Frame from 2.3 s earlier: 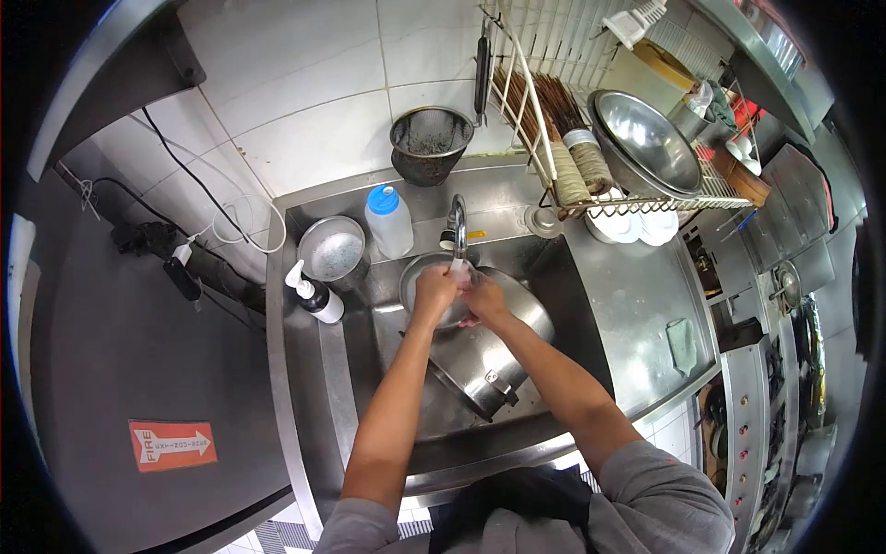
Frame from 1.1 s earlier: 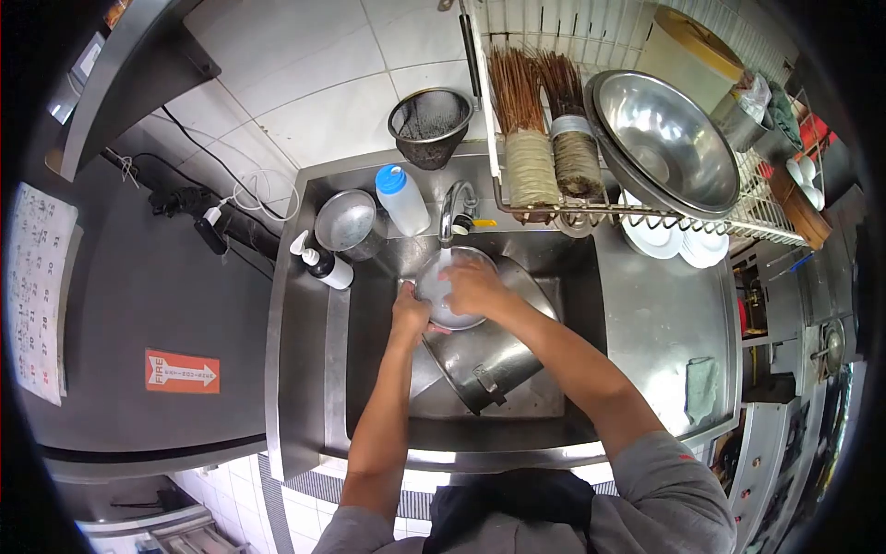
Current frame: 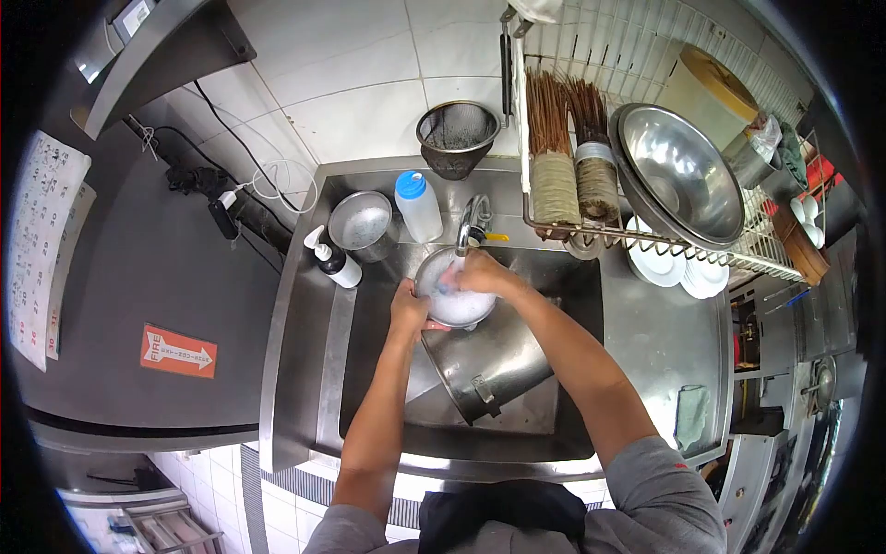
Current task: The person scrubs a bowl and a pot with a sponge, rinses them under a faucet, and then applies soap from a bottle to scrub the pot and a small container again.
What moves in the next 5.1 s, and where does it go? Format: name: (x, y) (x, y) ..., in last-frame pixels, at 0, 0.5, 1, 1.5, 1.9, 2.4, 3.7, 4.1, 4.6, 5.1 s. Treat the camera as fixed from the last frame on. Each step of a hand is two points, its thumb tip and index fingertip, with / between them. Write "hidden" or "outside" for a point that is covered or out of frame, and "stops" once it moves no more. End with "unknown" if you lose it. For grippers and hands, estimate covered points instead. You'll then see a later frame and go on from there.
small steel bowl: (455, 288) (457, 291) (455, 290) (454, 293) (449, 293) (457, 307) (646, 368) stops
large steel stockpot: (491, 356) (491, 356) (491, 356) (491, 356) (491, 356) (491, 356) (491, 356) (489, 346) (483, 340) (477, 349)
blue and green sponge: (447, 283) (448, 284) (450, 286) hidden hidden hidden hidden (655, 351) (445, 328) (440, 308)
left hand: (430, 298)/(423, 288) (430, 301)/(425, 292) (427, 301)/(418, 282) (427, 305)/(420, 288) (426, 302)/(421, 288) (428, 319)/(427, 303) (631, 366)/(626, 355) (428, 360)/(420, 364) (434, 343)/(432, 348) (426, 351)/(426, 355)
right hand: (454, 270)/(455, 267) (453, 270)/(451, 256) (462, 292)/(462, 290) (451, 236)/(445, 245) (448, 227)/(449, 250) (517, 286)/(515, 277) (631, 388)/(644, 347) (648, 366)/(669, 332) (458, 322)/(458, 304) (435, 320)/(444, 300)

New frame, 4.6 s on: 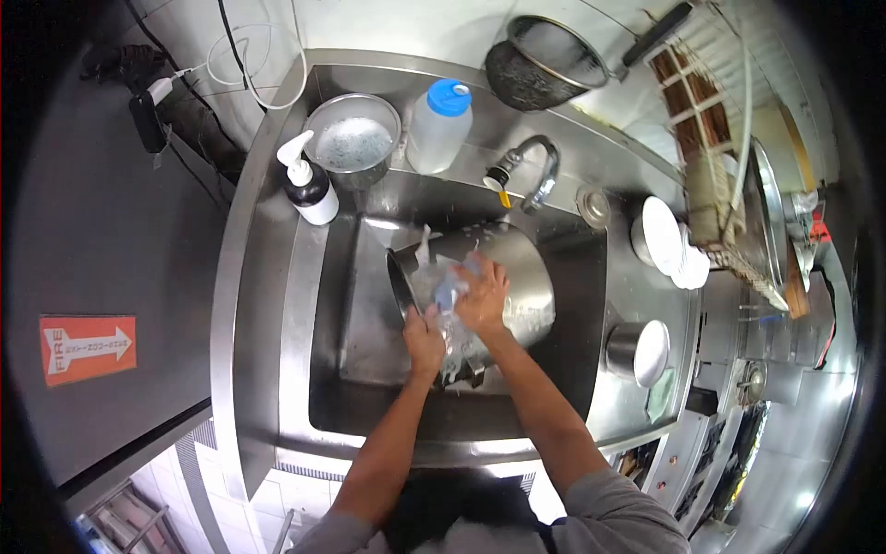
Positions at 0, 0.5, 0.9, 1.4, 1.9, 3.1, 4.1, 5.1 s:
large steel stockpot: (473, 298) (469, 309) (484, 315) (498, 301) (498, 297) (491, 312) (493, 294) (480, 294)
blue and green sponge: (451, 288) (445, 262) (492, 348) (459, 302) (454, 274) (436, 258) (459, 328) (420, 308)
left hand: (431, 305)/(423, 309) (424, 317)/(420, 320) (431, 328)/(422, 327) (435, 289)/(438, 296) (436, 298)/(440, 305) (442, 325)/(436, 328) (436, 313)/(440, 316) (452, 365)/(449, 343)
right hand: (464, 281)/(466, 258) (435, 276)/(445, 250) (480, 361)/(490, 336) (459, 300)/(469, 268) (454, 288)/(456, 255) (440, 277)/(429, 252) (463, 336)/(456, 312) (420, 322)/(422, 298)

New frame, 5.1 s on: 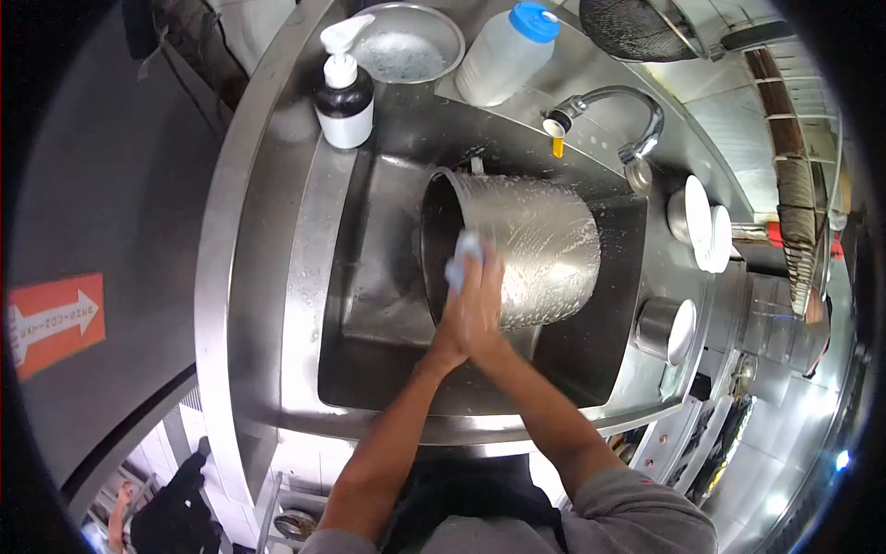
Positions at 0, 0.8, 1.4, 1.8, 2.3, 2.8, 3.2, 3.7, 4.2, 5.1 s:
large steel stockpot: (512, 249) (523, 273) (544, 299) (547, 296) (542, 250) (522, 241) (526, 241) (524, 243) (532, 250) hidden
blue and green sponge: (464, 259) (493, 209) (512, 247) (511, 288) (530, 307) (595, 253) (490, 186) (488, 197) (509, 215) hidden
left hand: (484, 327)/(483, 301) (473, 276)/(462, 283) (492, 267)/(483, 273) (498, 265)/(484, 274) (486, 254)/(475, 264) (463, 258)/(453, 265) (454, 252)/(453, 261) (446, 256)/(447, 265) (458, 247)/(452, 248) unknown
right hand: (460, 275)/(468, 247) (510, 214)/(523, 200) (514, 266)/(527, 238) (512, 313)/(525, 281) (526, 326)/(540, 295) (580, 257)/(603, 242) (481, 224)/(482, 183) (484, 225)/(489, 185) (493, 244)/(510, 210) unknown

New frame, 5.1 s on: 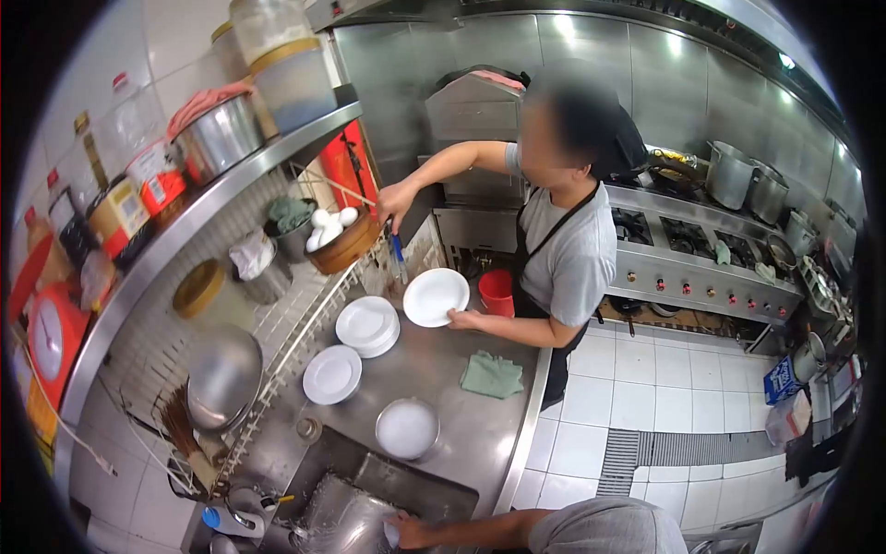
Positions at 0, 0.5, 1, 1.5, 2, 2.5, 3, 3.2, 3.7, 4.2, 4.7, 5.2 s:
large steel stockpot: hidden hidden (369, 527) (368, 521) (362, 524) (368, 520) (378, 540) (368, 534) (362, 533) (346, 529) (338, 529) (338, 529)
blue and green sponge: hidden hidden (402, 436) outside (294, 551) outside (308, 502) (307, 514) (348, 514) hidden hidden hidden

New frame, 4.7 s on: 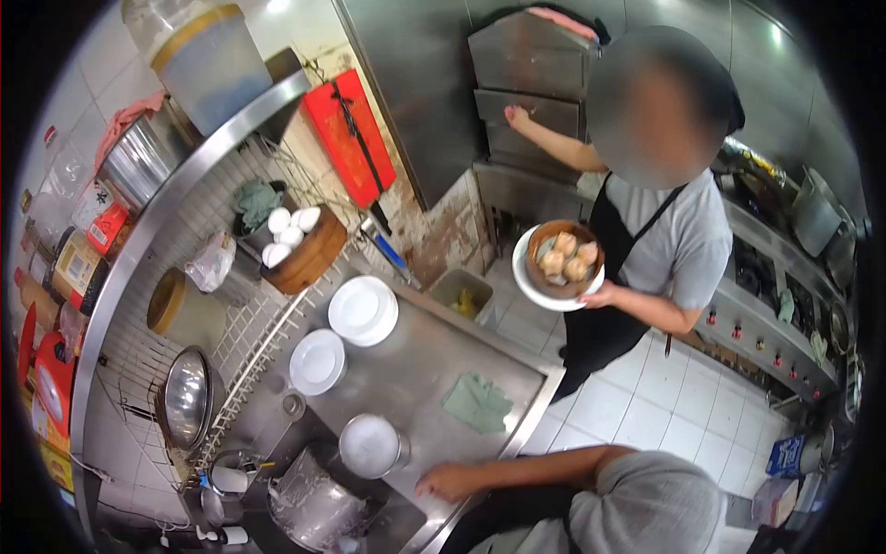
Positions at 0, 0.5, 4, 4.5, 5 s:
left hand: (335, 538)/(340, 531) (336, 517)/(341, 510) unknown
right hand: (432, 493)/(419, 493) (459, 364)/(464, 363) unknown

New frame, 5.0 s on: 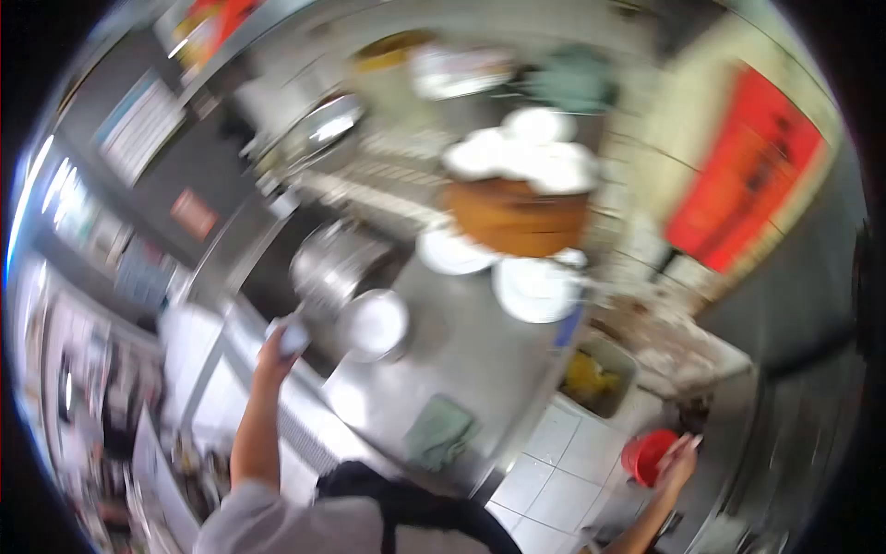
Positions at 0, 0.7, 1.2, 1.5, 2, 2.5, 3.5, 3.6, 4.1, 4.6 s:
large steel stockpot: (339, 267) (339, 267) (337, 272) (341, 270) (334, 262) (327, 259) (316, 252) (302, 243) (302, 243) (313, 250)
blue and green sponge: (289, 337) (312, 315) (384, 326) (307, 277) (312, 252) (330, 245) (339, 247) (327, 248) (305, 252) (312, 260)
left hand: (283, 325)/(289, 321) (288, 314)/(317, 308) (292, 270)/(294, 263) (300, 251)/(305, 251) (305, 250)/(311, 254) (303, 251)/(310, 256) (313, 235)/(314, 231) (304, 238)/(304, 224) (301, 251)/(308, 249) (305, 245)/(307, 253)
right hand: (694, 439)/(680, 442) (308, 320)/(328, 304) (375, 328)/(394, 314) (302, 283)/(314, 265) (313, 255)/(317, 248) (324, 254)/(332, 241) (342, 242)/(344, 239) (332, 242)/(332, 240) (303, 266)/(305, 244) (320, 255)/(329, 246)

